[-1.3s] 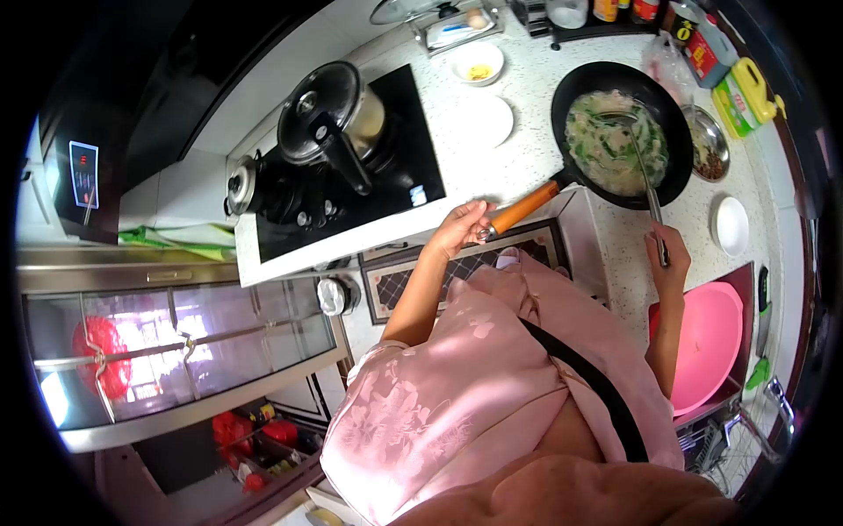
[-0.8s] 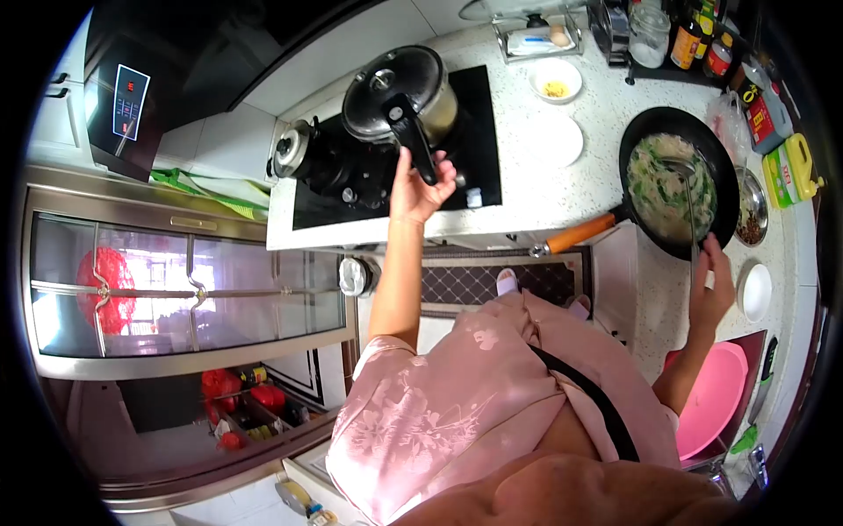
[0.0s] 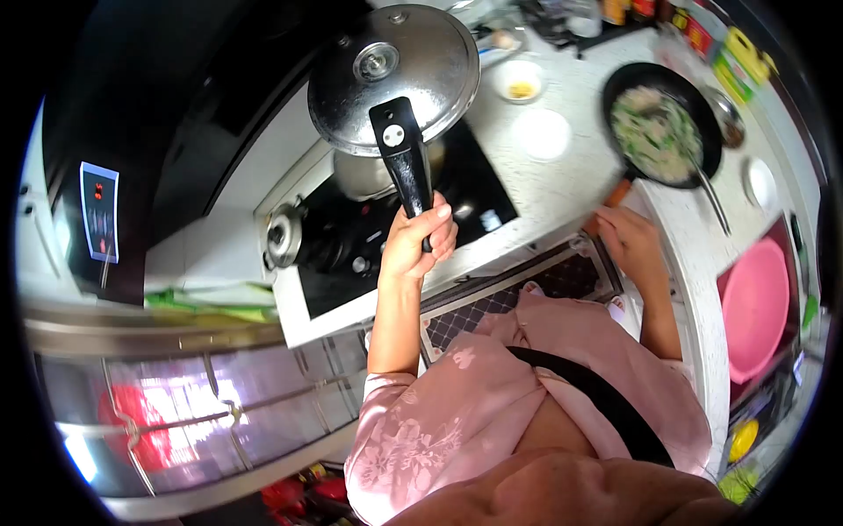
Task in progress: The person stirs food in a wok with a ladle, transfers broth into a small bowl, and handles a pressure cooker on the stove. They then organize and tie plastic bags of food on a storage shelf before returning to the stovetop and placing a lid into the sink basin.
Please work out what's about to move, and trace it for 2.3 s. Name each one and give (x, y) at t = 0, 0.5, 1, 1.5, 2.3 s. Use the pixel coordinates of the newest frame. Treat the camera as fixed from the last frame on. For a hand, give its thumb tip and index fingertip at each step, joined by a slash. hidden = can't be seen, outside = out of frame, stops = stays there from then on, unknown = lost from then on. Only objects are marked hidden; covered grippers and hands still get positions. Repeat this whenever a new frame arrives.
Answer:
steel pressure cooker lid with black handle: (393, 82) (806, 275) (775, 349) (780, 312) (775, 319)
left hand: (447, 209)/(436, 215) (727, 330)/(726, 320) (743, 345)/(737, 344) (744, 297)/(733, 275) (610, 265)/(610, 263)
right hand: (605, 222)/(603, 214) (750, 343)/(752, 336) (753, 391)/(757, 386) (760, 326)/(761, 321) (738, 267)/(737, 266)

